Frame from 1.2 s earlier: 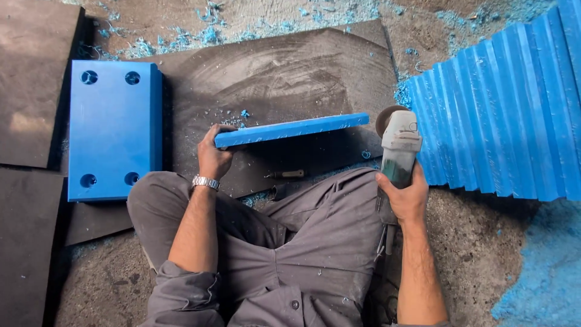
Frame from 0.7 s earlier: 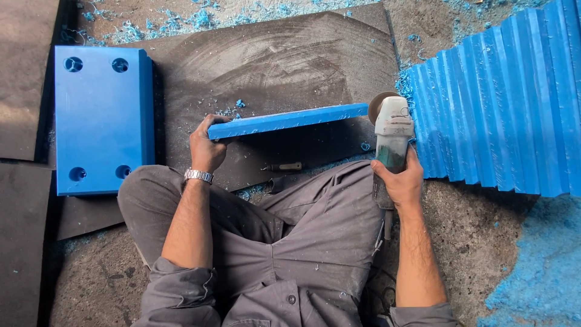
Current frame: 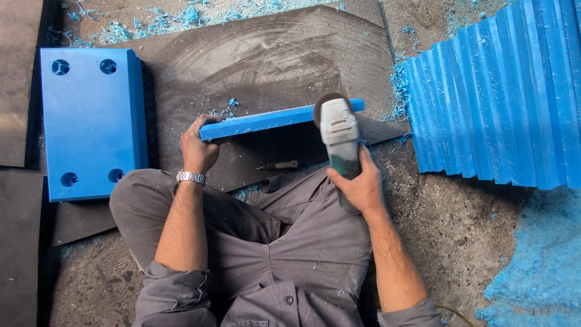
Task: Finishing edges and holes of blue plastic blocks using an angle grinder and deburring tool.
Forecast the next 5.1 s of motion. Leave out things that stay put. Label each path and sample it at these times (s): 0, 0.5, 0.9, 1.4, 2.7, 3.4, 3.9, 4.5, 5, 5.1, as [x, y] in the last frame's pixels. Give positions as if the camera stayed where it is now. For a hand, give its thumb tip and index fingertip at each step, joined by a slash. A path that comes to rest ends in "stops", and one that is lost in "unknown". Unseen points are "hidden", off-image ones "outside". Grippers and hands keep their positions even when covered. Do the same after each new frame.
blue plastic block: [282, 119] [281, 119] [278, 119] [302, 114] [287, 112] [286, 115] [291, 120] [277, 116] [293, 108] [299, 117]
gray and green angle grinder: [342, 147] [318, 151] [366, 146] [289, 155] [265, 155] [235, 177] [382, 152] [428, 208] [404, 204] [399, 207]
left hand: [226, 134]/[220, 120] [229, 135]/[220, 120] [224, 134]/[218, 120] [220, 138]/[219, 121] [223, 138]/[216, 117] [232, 136]/[219, 122] [225, 145]/[226, 123] [268, 126]/[253, 105] [301, 110]/[309, 89] [285, 124]/[288, 104]
right hand: [327, 171]/[350, 140] [310, 176]/[335, 141] [345, 164]/[367, 143] [278, 180]/[300, 144] [256, 186]/[274, 145] [233, 206]/[246, 159] [368, 164]/[377, 148] [422, 219]/[416, 199] [388, 226]/[390, 203] [383, 230]/[386, 205]

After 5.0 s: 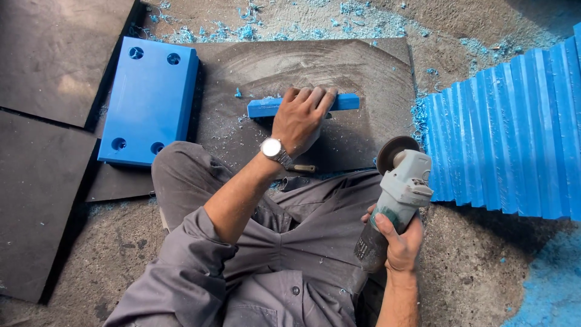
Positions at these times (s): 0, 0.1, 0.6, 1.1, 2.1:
blue plastic block: [313, 102] [317, 108] [288, 127] [290, 132] [287, 119]
gray and green angle grinder: [396, 202] [391, 202] [323, 220] [325, 215] [412, 213]
left hand: [319, 105]/[329, 87] [304, 112]/[310, 94] [261, 149]/[261, 127] [272, 159]/[269, 136] [324, 117]/[332, 106]
right hand: [379, 218]/[384, 202] [374, 219]/[380, 201] [309, 246]/[324, 213] [312, 236]/[323, 212] [401, 219]/[402, 210]

